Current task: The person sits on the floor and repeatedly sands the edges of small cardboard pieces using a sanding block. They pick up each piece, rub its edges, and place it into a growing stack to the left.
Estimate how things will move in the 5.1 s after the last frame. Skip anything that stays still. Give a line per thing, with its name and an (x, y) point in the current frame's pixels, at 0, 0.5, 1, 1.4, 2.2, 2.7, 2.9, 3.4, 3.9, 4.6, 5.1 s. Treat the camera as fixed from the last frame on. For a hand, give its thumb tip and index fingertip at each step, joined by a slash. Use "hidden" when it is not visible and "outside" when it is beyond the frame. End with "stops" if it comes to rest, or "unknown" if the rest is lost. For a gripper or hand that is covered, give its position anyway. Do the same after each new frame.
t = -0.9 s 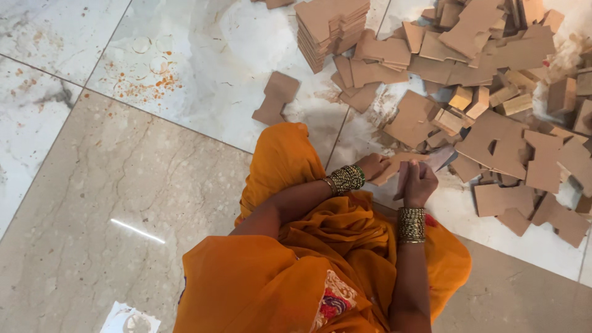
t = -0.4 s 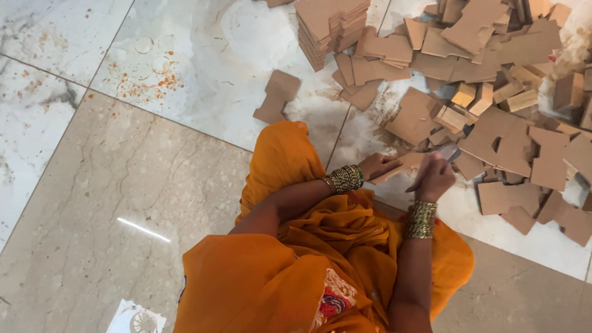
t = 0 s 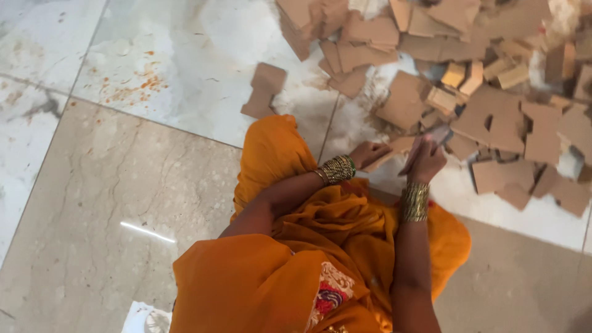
notched brown cardboard piece: (392, 152) (386, 157) (388, 149) (388, 152) (387, 153) (391, 157) (391, 156) (392, 155) (386, 137) (389, 148) (385, 150)
folded sandpaper piece: (411, 157) (398, 162) (398, 167) (401, 162) (388, 168) (406, 160) (408, 170) (407, 164) (366, 171) (386, 162) (387, 161)
left hand: (397, 148)/(395, 147) (393, 162)/(398, 144) (378, 169)/(390, 137) (373, 166)/(387, 138) (375, 168)/(391, 144) (377, 175)/(397, 150) (375, 175)/(395, 148) (378, 174)/(394, 146) (386, 145)/(386, 145) (388, 140)/(384, 150) (388, 139)/(381, 152)
right hand: (430, 134)/(423, 144) (414, 140)/(405, 143) (405, 148)/(398, 153) (412, 140)/(408, 150) (404, 147)/(399, 155) (417, 140)/(411, 151) (423, 151)/(415, 163) (422, 146)/(405, 148) (379, 152)/(380, 153) (393, 140)/(390, 149) (395, 140)/(389, 148)

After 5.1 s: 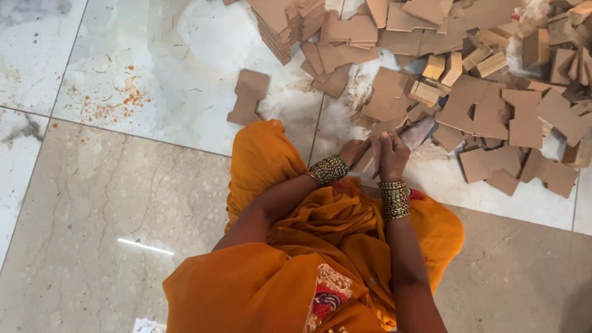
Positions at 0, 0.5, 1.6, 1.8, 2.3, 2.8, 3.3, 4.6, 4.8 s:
notched brown cardboard piece: (374, 145) (377, 146) (377, 149) (378, 149) (377, 152) (375, 151) (370, 153) (365, 161) (370, 163)
folded sandpaper piece: (376, 156) (382, 160) (387, 162) (388, 162) (387, 163) (385, 170) (377, 166) (389, 161) (397, 159)
left hand: (376, 134)/(370, 147) (378, 138)/(370, 151) (382, 143)/(383, 143) (380, 142)/(373, 153) (380, 144)/(372, 157) (380, 144)/(371, 153) (377, 141)/(369, 152) (373, 152)/(368, 159) (375, 149)/(368, 162)
right hand: (382, 135)/(378, 143) (383, 136)/(380, 146) (384, 143)/(383, 147) (383, 143)/(381, 147) (383, 147)/(380, 153) (379, 149)/(376, 158) (374, 148)/(375, 153) (405, 136)/(402, 150) (416, 133)/(405, 139)

